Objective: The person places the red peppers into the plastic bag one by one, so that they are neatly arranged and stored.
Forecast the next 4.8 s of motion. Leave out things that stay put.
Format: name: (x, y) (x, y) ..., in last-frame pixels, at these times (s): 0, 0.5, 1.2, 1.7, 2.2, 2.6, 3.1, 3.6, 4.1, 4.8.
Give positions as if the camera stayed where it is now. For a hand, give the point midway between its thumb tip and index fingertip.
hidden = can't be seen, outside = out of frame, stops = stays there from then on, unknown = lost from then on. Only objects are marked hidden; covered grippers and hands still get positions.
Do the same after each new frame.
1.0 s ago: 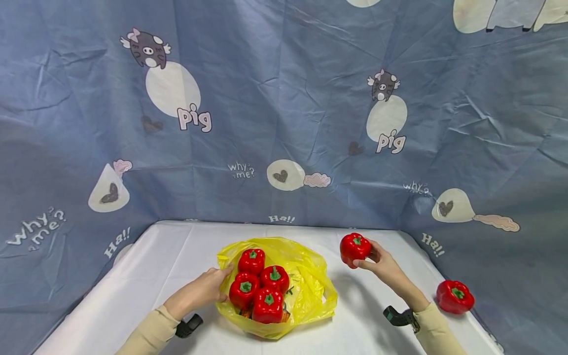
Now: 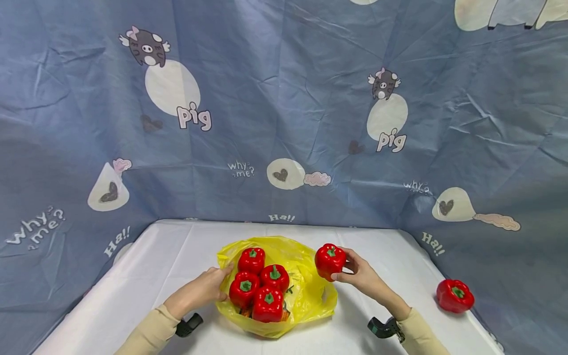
red bell pepper: (330, 261) (317, 272) (303, 286) (299, 295) stops
right hand: (326, 262) (314, 272) (301, 285) (296, 294) (296, 296) (296, 295) (306, 283) (319, 274) (332, 271) (363, 268)

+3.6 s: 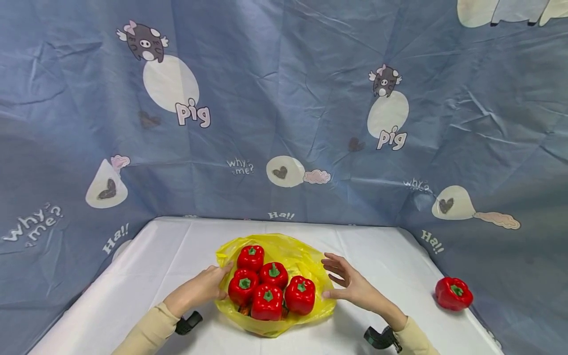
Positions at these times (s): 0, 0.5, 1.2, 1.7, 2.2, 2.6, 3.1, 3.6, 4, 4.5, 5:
right hand: (318, 272) (331, 269) (362, 266) (390, 266) (411, 270) (438, 265) (465, 268) (469, 274) (461, 280) (455, 284) (449, 293)

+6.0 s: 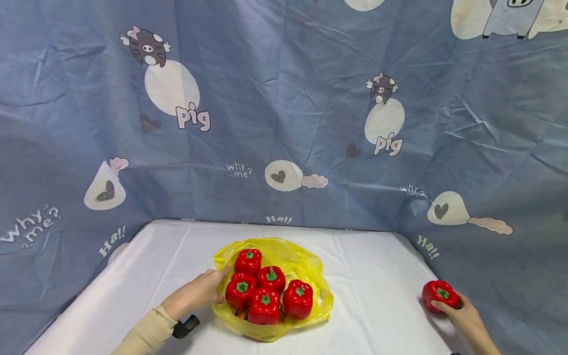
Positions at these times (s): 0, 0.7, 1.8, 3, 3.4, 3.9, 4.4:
red bell pepper: (440, 297) (421, 285) (359, 260) (316, 254) (308, 258) (300, 266) (298, 270)
right hand: (439, 298) (418, 284) (354, 260) (310, 255) (302, 258) (295, 266) (294, 272)

